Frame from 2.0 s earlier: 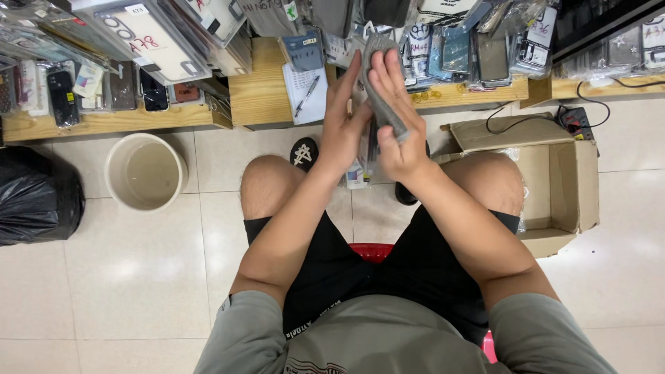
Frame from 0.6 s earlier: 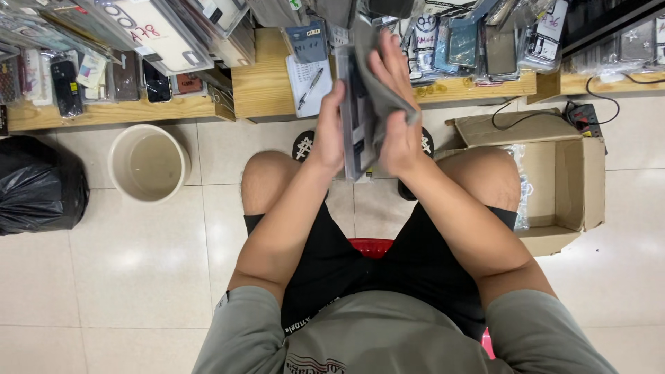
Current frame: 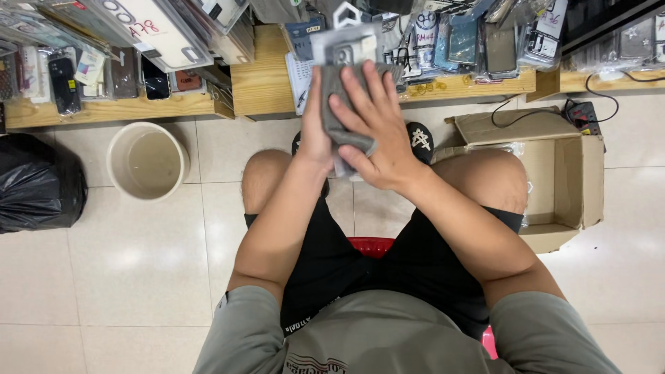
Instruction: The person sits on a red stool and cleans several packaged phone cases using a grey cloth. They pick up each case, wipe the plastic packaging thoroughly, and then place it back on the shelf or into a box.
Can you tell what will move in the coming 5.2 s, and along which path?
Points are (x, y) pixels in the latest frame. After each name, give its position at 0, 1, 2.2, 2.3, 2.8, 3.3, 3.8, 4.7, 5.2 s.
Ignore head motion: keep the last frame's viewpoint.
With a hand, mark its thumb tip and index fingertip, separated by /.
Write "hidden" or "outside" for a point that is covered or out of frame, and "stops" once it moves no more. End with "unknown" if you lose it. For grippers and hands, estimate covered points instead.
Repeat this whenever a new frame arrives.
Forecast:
packaged phone case marked A16: (348, 96) (306, 95) (308, 87) (333, 90) (396, 120) (370, 96) (358, 88) (352, 88) (372, 98)
grey cloth: (351, 104) (350, 114) (398, 104) (412, 94) (437, 93) (421, 107) (415, 112) (405, 120) (416, 98)
left hand: (316, 72)/(357, 59) (262, 85)/(316, 59) (270, 92)/(295, 45) (337, 111)/(301, 37) (403, 153)/(402, 82) (380, 126)/(374, 64) (369, 115)/(362, 59) (361, 114)/(352, 52) (379, 122)/(381, 69)
right hand: (342, 150)/(334, 99) (338, 159)/(332, 121) (421, 94)/(405, 90) (447, 87)/(430, 77) (456, 116)/(425, 59) (440, 113)/(416, 76) (425, 114)/(409, 83) (415, 112)/(397, 90) (423, 92)/(401, 63)

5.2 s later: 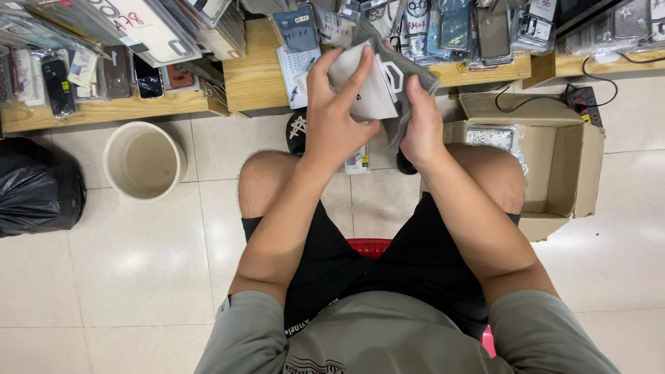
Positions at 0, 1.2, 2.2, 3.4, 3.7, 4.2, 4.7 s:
packaged phone case marked A16: (362, 85) (330, 72) (358, 85) (365, 92) (371, 94) (341, 106) (379, 91)
grey cloth: (405, 83) (385, 110) (411, 97) (412, 96) (416, 84) (425, 73) (424, 78)
left hand: (371, 111)/(368, 54) (350, 93)/(326, 39) (373, 115)/(361, 55) (382, 125)/(362, 50) (382, 129)/(377, 59) (316, 98)/(359, 73) (386, 104)/(353, 47)
right hand: (412, 76)/(389, 49) (380, 110)/(367, 85) (434, 66)/(391, 51) (442, 84)/(432, 70) (418, 78)/(401, 49) (457, 61)/(437, 39) (405, 81)/(422, 52)

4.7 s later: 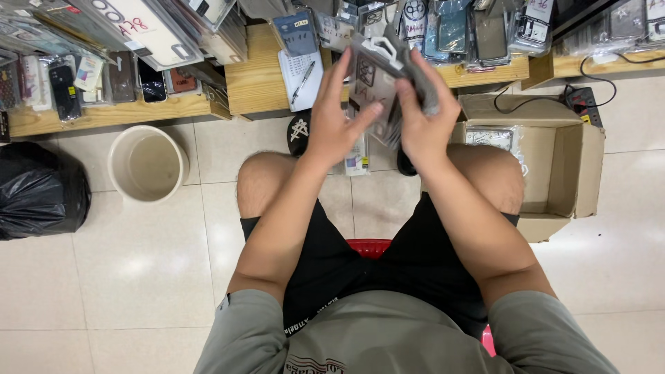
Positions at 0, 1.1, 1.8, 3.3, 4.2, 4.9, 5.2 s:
packaged phone case marked A16: (374, 91) (359, 101) (329, 87) (355, 102) (357, 106) stops
grey cloth: (418, 78) (393, 83) (402, 101) (422, 102) (420, 103) stops
left hand: (381, 104)/(349, 49) (381, 115)/(365, 58) (365, 103)/(335, 43) (380, 129)/(360, 60) (381, 135)/(366, 63) (373, 131)/(372, 67) (375, 134)/(369, 66)
right hand: (400, 82)/(415, 53) (406, 83)/(378, 48) (423, 63)/(385, 66) (404, 86)/(408, 69) (394, 96)/(400, 76) (386, 103)/(399, 88) (387, 97)/(401, 80)

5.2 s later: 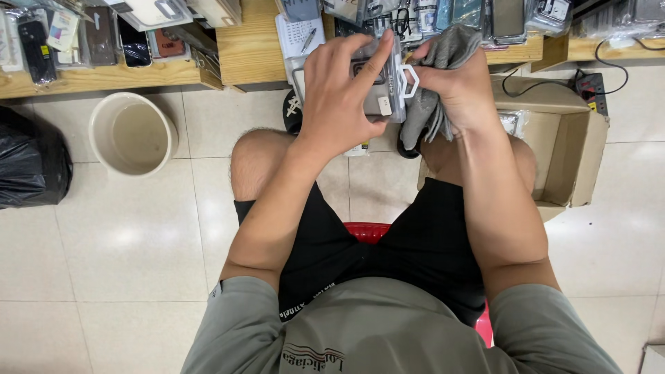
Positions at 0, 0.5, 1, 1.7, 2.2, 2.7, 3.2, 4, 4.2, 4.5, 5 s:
packaged phone case marked A16: (364, 83) (366, 83) (368, 78) (379, 74) (337, 54) (356, 101) (367, 91) (351, 85) (367, 99) (349, 68) (292, 49)
grey cloth: (434, 83) (437, 84) (437, 79) (433, 62) (411, 90) (386, 73) (368, 91) (409, 56) (367, 55) (340, 95) (339, 114)
left hand: (384, 114)/(388, 35) (389, 116)/(389, 38) (392, 109)/(385, 28) (398, 106)/(390, 30) (365, 75)/outside (356, 81)/(374, 40) (326, 63)/(374, 45) (309, 39)/(371, 31) (343, 62)/(373, 41) (302, 22)/(361, 17) (234, 10)/outside
right hand: (403, 73)/(420, 54) (403, 73)/(421, 56) (408, 57)/(431, 46) (440, 35)/(428, 13) (439, 61)/(395, 56) (387, 129)/(383, 54) (337, 152)/(318, 101) (415, 93)/(401, 28) (359, 118)/(359, 41) (330, 151)/(315, 96) (360, 141)/(329, 110)

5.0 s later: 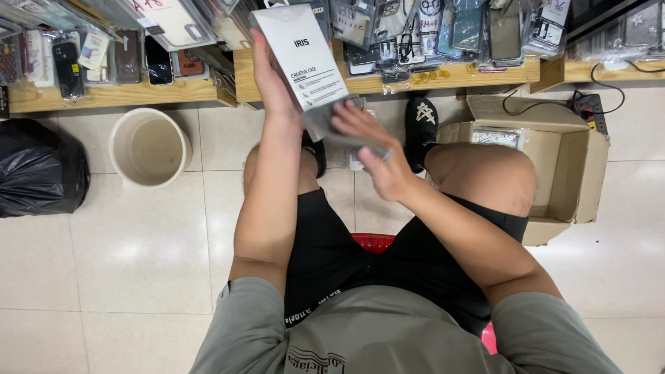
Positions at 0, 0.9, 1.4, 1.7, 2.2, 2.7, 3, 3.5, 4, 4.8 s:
packaged phone case marked A16: (303, 68) (354, 97) (301, 67) (347, 90) (324, 79) (332, 80) (364, 106) (307, 70) stops
grey cloth: (345, 125) (371, 77) (352, 112) (411, 77) (374, 94) (405, 85) (370, 86) (338, 131) (354, 116) (370, 98)
left hand: (254, 33)/(296, 19) (317, 58)/(366, 43) (245, 37)/(303, 5) (301, 53)/(354, 45) (269, 46)/(323, 23) (291, 49)/(345, 50) (350, 72)/(373, 51) (261, 32)/(286, 20) (263, 57)/(291, 45) (256, 67)/(289, 38)
right hand: (364, 149)/(335, 121) (363, 110)/(368, 60) (362, 138)/(345, 108) (434, 76)/(427, 56) (373, 122)/(364, 87) (430, 76)/(409, 53) (372, 123)/(361, 67) (356, 154)/(323, 137) (348, 162)/(332, 114) (353, 146)/(352, 95)

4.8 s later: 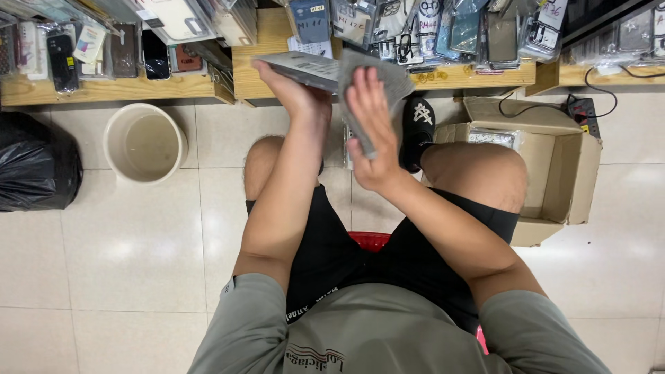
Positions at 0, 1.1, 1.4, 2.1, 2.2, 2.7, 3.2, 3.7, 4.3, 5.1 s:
packaged phone case marked A16: (306, 71) (363, 102) (332, 71) (340, 68) (344, 71) (340, 74) (381, 107) (335, 79) (289, 60) (307, 70)
grey cloth: (369, 96) (369, 83) (347, 117) (371, 129) (375, 131) (391, 121) (399, 59) (341, 122) (373, 121) (374, 92)
left hand: (255, 64)/(288, 36) (334, 59)/(371, 50) (283, 37)/(325, 22) (333, 31)/(288, 16) (326, 36)/(298, 22) (306, 44)/(365, 26) (366, 81)/(399, 67) (291, 51)/(347, 34) (235, 45)/(288, 19) (260, 51)/(303, 34)
right hand: (352, 143)/(351, 92) (352, 131)/(339, 81) (335, 164)/(314, 126) (386, 93)/(358, 99) (380, 97)/(376, 99) (400, 81)/(388, 85) (387, 101)/(400, 35) (327, 169)/(312, 126) (401, 112)/(385, 111) (373, 119)/(369, 86)

